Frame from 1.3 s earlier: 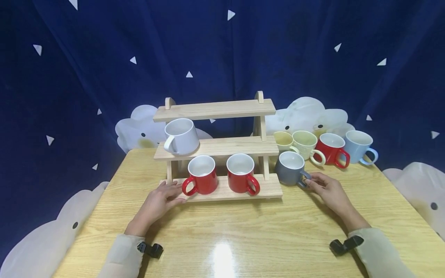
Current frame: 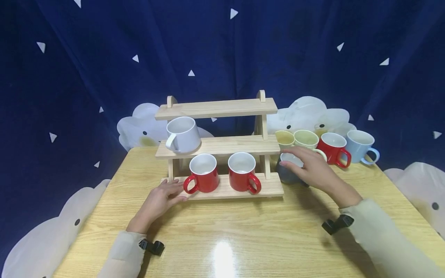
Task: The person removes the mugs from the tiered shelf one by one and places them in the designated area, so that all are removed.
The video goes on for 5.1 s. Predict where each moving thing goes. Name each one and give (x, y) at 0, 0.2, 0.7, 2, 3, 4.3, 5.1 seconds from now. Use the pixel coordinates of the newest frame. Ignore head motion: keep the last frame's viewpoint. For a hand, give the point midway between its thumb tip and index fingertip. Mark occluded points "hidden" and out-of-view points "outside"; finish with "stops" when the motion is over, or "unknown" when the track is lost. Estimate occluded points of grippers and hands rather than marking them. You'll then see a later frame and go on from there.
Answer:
white mug: (184, 134) (184, 134) (184, 134) (184, 134) (184, 132) (190, 135) (195, 136)
right hand: (283, 158) (270, 157) (238, 156) (181, 153) (177, 149) (206, 135) (213, 132)

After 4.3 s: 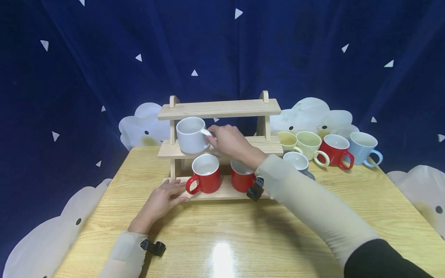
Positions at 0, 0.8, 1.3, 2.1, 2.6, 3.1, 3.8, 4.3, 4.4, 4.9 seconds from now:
white mug: (193, 135) (197, 137) (209, 135) (238, 127) (257, 126) (277, 127) (310, 135) (327, 143) (330, 145) (334, 154)
right hand: (209, 135) (216, 133) (228, 128) (259, 123) (280, 122) (303, 127) (335, 140) (351, 151) (353, 153) (358, 163)

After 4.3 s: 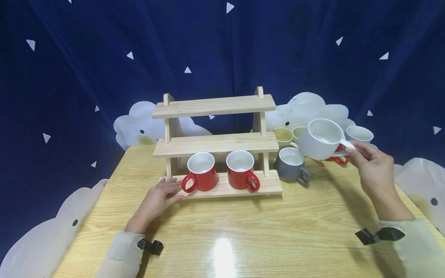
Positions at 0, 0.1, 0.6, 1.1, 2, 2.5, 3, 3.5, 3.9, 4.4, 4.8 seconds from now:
white mug: (321, 139) (324, 141) (329, 149) (326, 157) (320, 167) stops
right hand: (346, 146) (348, 148) (353, 158) (350, 165) (343, 173) (342, 173) (341, 170) (338, 164) (321, 166) (294, 172) (275, 175)

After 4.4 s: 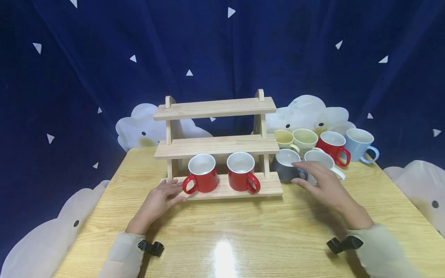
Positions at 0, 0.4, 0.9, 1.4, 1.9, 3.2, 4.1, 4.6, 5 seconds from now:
red mug with white inside: (241, 171) (241, 171) (241, 171) (241, 171) (243, 172) (256, 172) (300, 164) (324, 155) (339, 153)
right hand: (295, 173) (275, 177) (260, 183) (256, 182) (262, 177) (277, 176) (325, 172) (351, 165) (365, 162)

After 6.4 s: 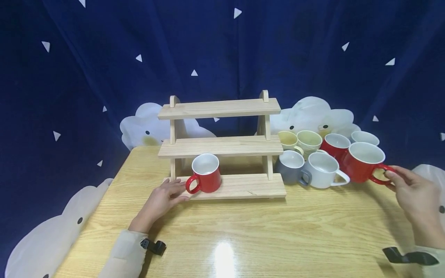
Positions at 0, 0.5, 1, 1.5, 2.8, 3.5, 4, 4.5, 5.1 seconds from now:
red mug with white inside: (362, 162) (357, 168) (354, 171) stops
right hand: (387, 168) (381, 175) (376, 178) (375, 178) (367, 170) (315, 175) (281, 181) (252, 185) (219, 190)

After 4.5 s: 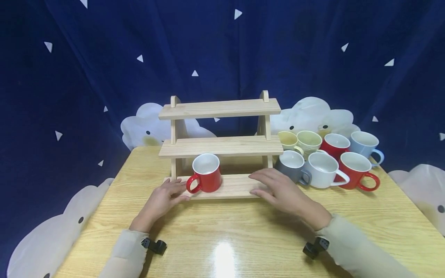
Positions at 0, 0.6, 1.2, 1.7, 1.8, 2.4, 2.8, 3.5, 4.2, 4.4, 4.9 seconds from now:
red mug with white inside: (207, 173) (207, 173) (207, 173) (207, 173) (206, 168) (208, 171) (211, 173) (218, 177) (224, 176) (226, 175) (229, 177)
right hand: (253, 184) (220, 190) (196, 193) (187, 192) (187, 192) (195, 196) (205, 198) (225, 190) (241, 182) (244, 180) (249, 178)

